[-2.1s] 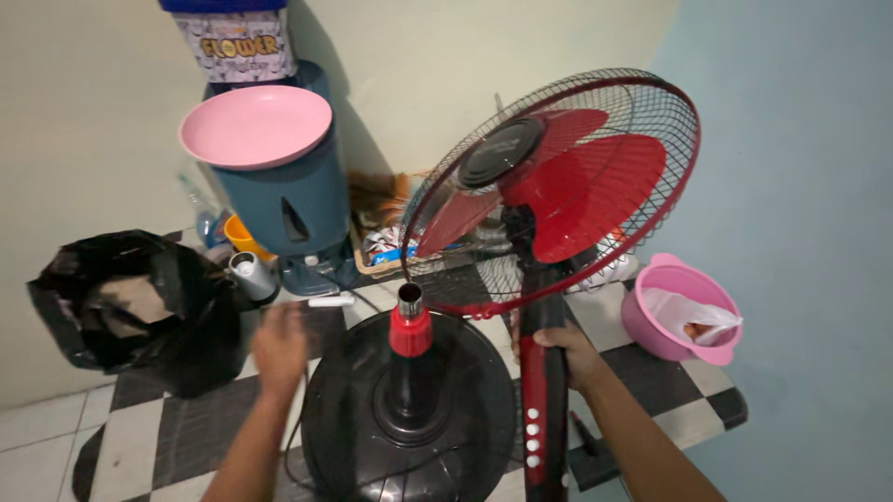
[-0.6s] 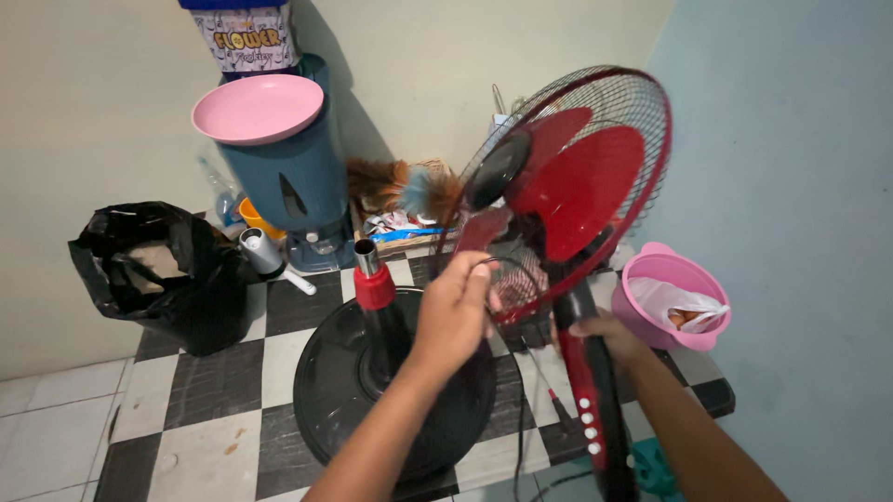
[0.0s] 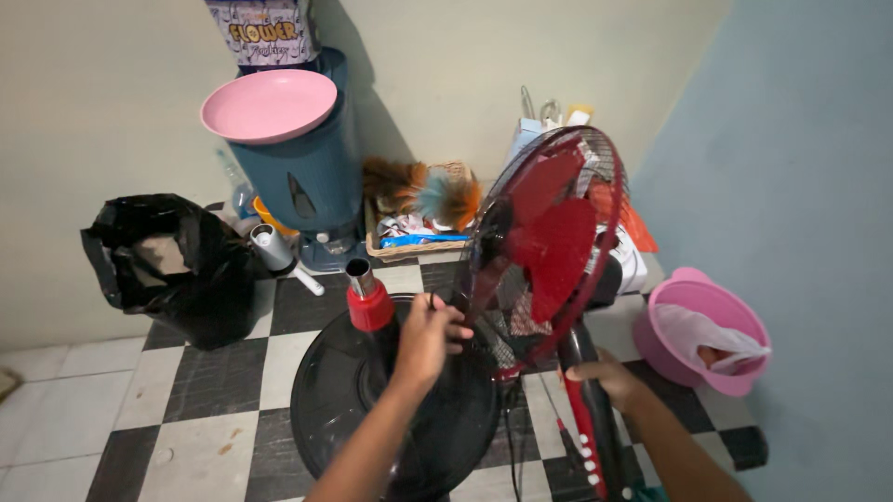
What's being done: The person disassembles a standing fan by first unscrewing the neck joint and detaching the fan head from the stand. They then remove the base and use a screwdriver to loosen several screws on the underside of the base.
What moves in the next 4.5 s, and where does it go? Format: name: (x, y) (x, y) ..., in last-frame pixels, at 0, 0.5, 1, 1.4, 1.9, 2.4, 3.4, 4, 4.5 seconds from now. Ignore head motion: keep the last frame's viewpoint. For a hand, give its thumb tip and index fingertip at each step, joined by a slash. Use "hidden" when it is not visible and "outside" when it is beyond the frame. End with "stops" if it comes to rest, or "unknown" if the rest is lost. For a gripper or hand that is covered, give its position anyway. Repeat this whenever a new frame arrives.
red and black fan head with grille: (541, 265) (541, 280) (551, 291) (550, 288) (550, 287) (557, 289) stops
red and black screwdriver: (562, 428) (562, 428) (562, 428) (562, 428) (562, 428) (560, 413) (549, 469) (546, 472) (543, 475)
left hand: (445, 306)/(443, 307) (519, 345)/(476, 325) (545, 363)/(502, 339) (546, 366)/(508, 341) (499, 353)/(483, 342) (464, 380)/(455, 383) (416, 363)/(376, 366) (415, 353)/(380, 328) (412, 355)/(378, 330)
right hand: (571, 372)/(561, 367) (573, 375)/(563, 361) (571, 380)/(566, 377) (567, 376)/(571, 345) (579, 390)/(586, 387) (564, 433)/(570, 425) (539, 492)/outside outside (550, 493)/(566, 487)

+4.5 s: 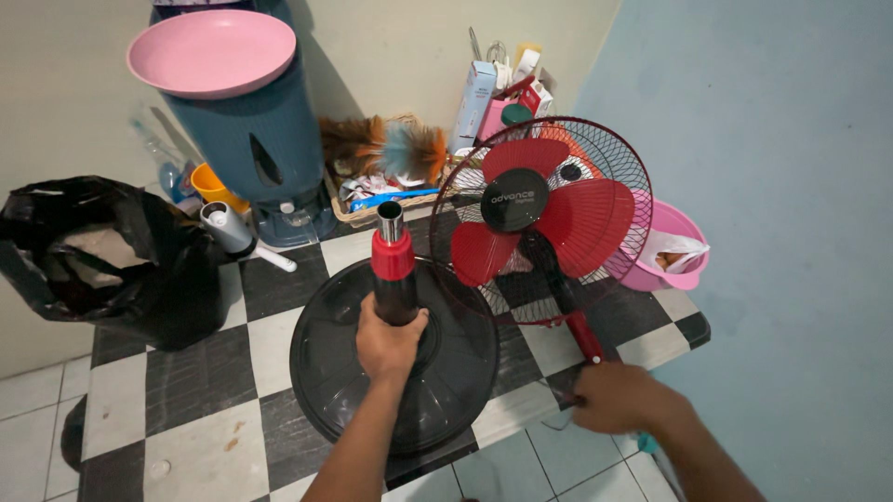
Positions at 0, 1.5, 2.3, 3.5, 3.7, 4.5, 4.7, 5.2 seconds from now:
round black fan base with pole: (393, 349) (331, 396) (359, 362) (260, 445) (263, 445) (287, 441) (283, 422) (233, 419)
red and black screwdriver: (572, 399) (470, 321) (450, 245) (201, 305) (212, 323) (381, 364) (376, 341) (365, 381)
small silver screw: hidden hidden hidden hidden hidden hidden (249, 380) (194, 383)
small silver screw: hidden hidden hidden hidden hidden hidden (263, 421) (219, 424)
left hand: (425, 313)/(382, 295) (326, 331)/(285, 325) (237, 327)/(234, 326) (160, 422)/(185, 380) (206, 468)/(199, 393) outside/(186, 494) outside outside
right hand: (581, 413)/(591, 405) (476, 333)/(476, 333) (409, 275)/(442, 268) (166, 346)/(209, 336) (191, 355)/(225, 343) (398, 369)/(393, 357) (398, 345)/(396, 321) (394, 381)/(395, 334)

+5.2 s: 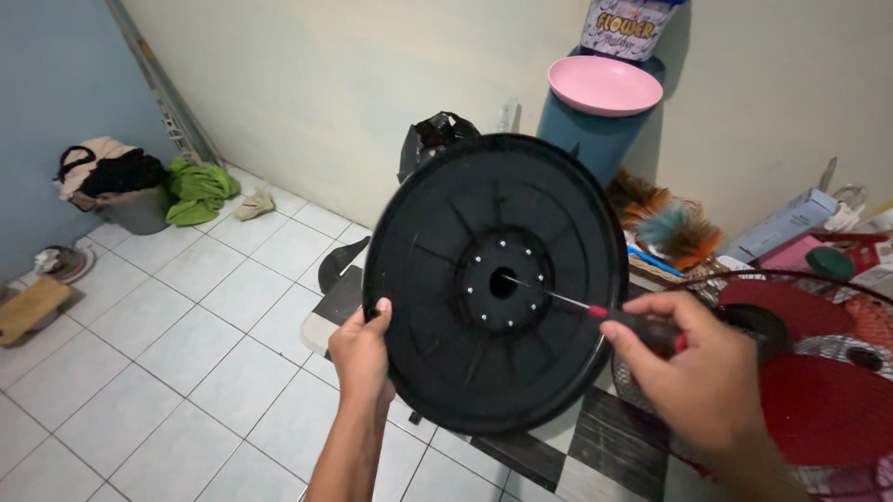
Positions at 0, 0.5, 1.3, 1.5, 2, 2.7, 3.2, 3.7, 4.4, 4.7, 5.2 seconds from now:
round black fan base with pole: (501, 283) (492, 271) (484, 269) (484, 269) (484, 267) (480, 262) (474, 257) stops
red and black screwdriver: (597, 311) (526, 239) (502, 234) (498, 235) (490, 227) (472, 215) (457, 213) (450, 208) (442, 204) stops
small silver screw: (477, 259) (464, 247) (457, 246) (438, 241) (435, 240) (426, 234) (415, 228) stops
small silver screw: (470, 290) (458, 279) (451, 277) (451, 278) (451, 275) (446, 272) (439, 268) stops
left hand: (387, 299)/(394, 293) (371, 295)/(384, 295) (366, 294)/(378, 294) (365, 292)/(378, 292) (366, 292)/(377, 292) (360, 291)/(372, 289) (353, 289)/(365, 288) (354, 289)/(366, 287) (350, 288)/(362, 287) stops
right hand: (609, 329)/(629, 305) (541, 245)/(557, 221) (511, 239)/(525, 216) (508, 239)/(522, 217) (497, 230)/(515, 205) (474, 213)/(500, 198) (466, 221)/(475, 193) (463, 209)/(461, 184) (456, 204)/(438, 173) (453, 195)/(464, 174) (438, 201)/(440, 175)

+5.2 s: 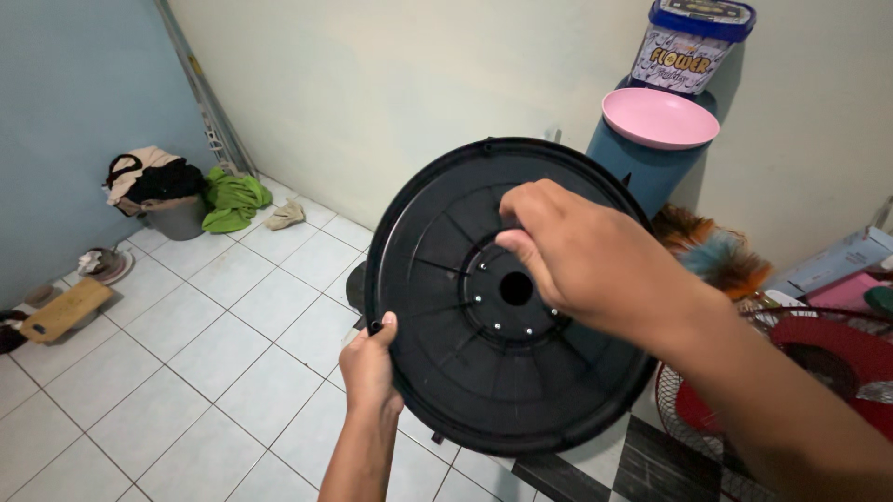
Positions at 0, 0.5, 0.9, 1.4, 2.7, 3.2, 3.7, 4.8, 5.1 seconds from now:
round black fan base with pole: (515, 290) (514, 291) (514, 290) (513, 290) (514, 283) (513, 283) (515, 280) (492, 269) (479, 263)
red and black screwdriver: (513, 241) (508, 242) (520, 244) (520, 241) (533, 243) (545, 245) (566, 250) (782, 385) (685, 463)
small silver screw: (483, 266) (481, 267) (479, 267) (478, 266) (478, 261) (480, 261) (482, 258) (675, 291) (628, 381)
small silver screw: (477, 298) (476, 301) (476, 300) (476, 299) (476, 294) (477, 292) (479, 289) (460, 281) (451, 278)
left hand: (390, 314)/(399, 315) (390, 314)/(400, 314) (390, 314)/(401, 312) (389, 316)/(401, 315) (390, 313)/(401, 310) (392, 312)/(401, 308) (393, 310)/(402, 306) (372, 307)/(378, 310) (367, 309)/(370, 313)
right hand: (509, 242)/(512, 216) (518, 232)/(523, 212) (526, 251)/(523, 223) (526, 250)/(526, 229) (549, 246)/(537, 220) (545, 256)/(545, 228) (598, 269)/(584, 250) (778, 404)/(784, 383) (687, 472)/(690, 463)

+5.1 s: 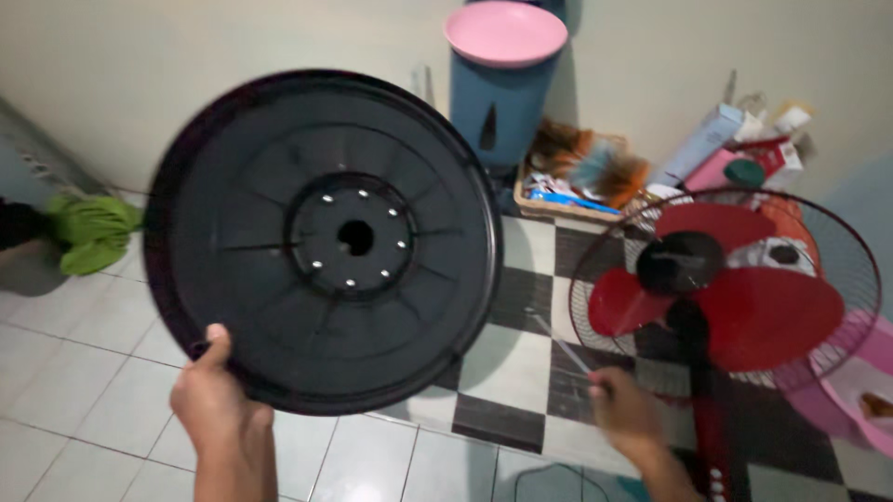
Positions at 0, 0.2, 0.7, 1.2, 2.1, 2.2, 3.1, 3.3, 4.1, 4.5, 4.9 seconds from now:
round black fan base with pole: (346, 240) (348, 234) (343, 240) (323, 261) (324, 284) (327, 285) (357, 269) (364, 256) (375, 232) stops
red and black screwdriver: (593, 378) (572, 384) (572, 397) hidden hidden hidden (572, 398) (571, 355) (414, 222) (384, 232) (377, 232)
small silver screw: (534, 317) (529, 328) (524, 331) (522, 336) hidden hidden hidden hidden hidden hidden hidden
small silver screw: (317, 264) (320, 262) (315, 271) (295, 298) (295, 320) (299, 319) (336, 297) (344, 286) (350, 261) (350, 263) (309, 267)
left hand: (216, 325)/(227, 327) (221, 324)/(232, 320) (228, 336)/(242, 337) (221, 389)/(219, 394) (199, 402)/(195, 435) (210, 396)/(209, 424) (250, 356)/(262, 364) (259, 350)/(268, 352) (269, 337)/(283, 326) stops
right hand: (595, 386)/(597, 376) (573, 395)/(578, 385) (568, 403)/(573, 392) (526, 349)/(531, 337) (527, 333)/(527, 326) (528, 333)/(527, 325) (572, 403)/(578, 397) (571, 368)/(575, 355) (443, 212)/(456, 179) (399, 225)/(411, 195) (389, 225)/(403, 194)

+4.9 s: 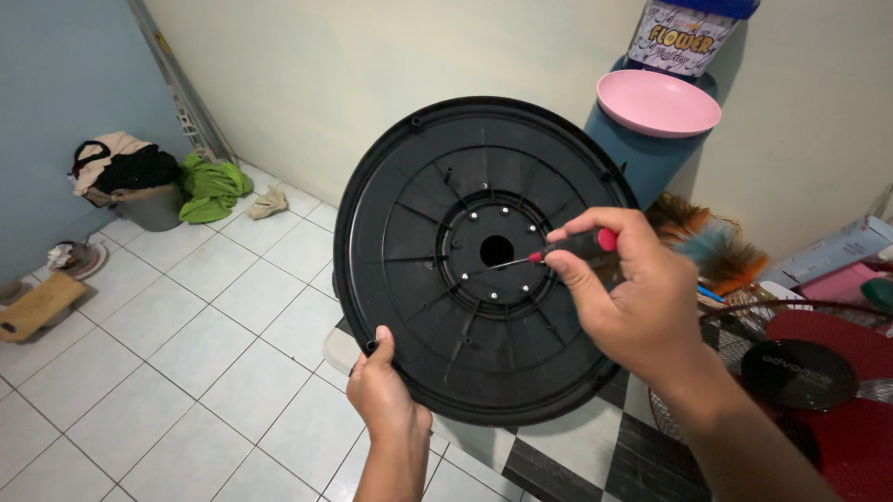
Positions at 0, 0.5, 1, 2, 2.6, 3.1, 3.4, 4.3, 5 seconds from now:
round black fan base with pole: (495, 254) (495, 254) (494, 253) (494, 255) (491, 257) (492, 258) (488, 255) (457, 229) (450, 221)
red and black screwdriver: (536, 258) (530, 259) (514, 252) (508, 244) (508, 238) (499, 230) (483, 222) (445, 178) (441, 163)
small silver screw: (465, 276) (464, 277) (465, 277) (464, 279) (464, 279) (462, 279) (451, 276) (413, 244) (411, 238)
left hand: (381, 328)/(391, 321) (382, 329)/(392, 321) (382, 327)/(392, 320) (384, 329)/(392, 320) (380, 329)/(392, 320) (380, 328)/(394, 320) (379, 327)/(394, 317) (353, 304)/(365, 298) (349, 305)/(360, 298)
right hand: (549, 254)/(572, 229) (543, 259)/(564, 232) (518, 248)/(540, 203) (493, 252)/(515, 221) (500, 235)/(505, 203) (495, 217)/(503, 183) (499, 183)/(502, 151) (453, 136)/(467, 103) (451, 117)/(453, 80)

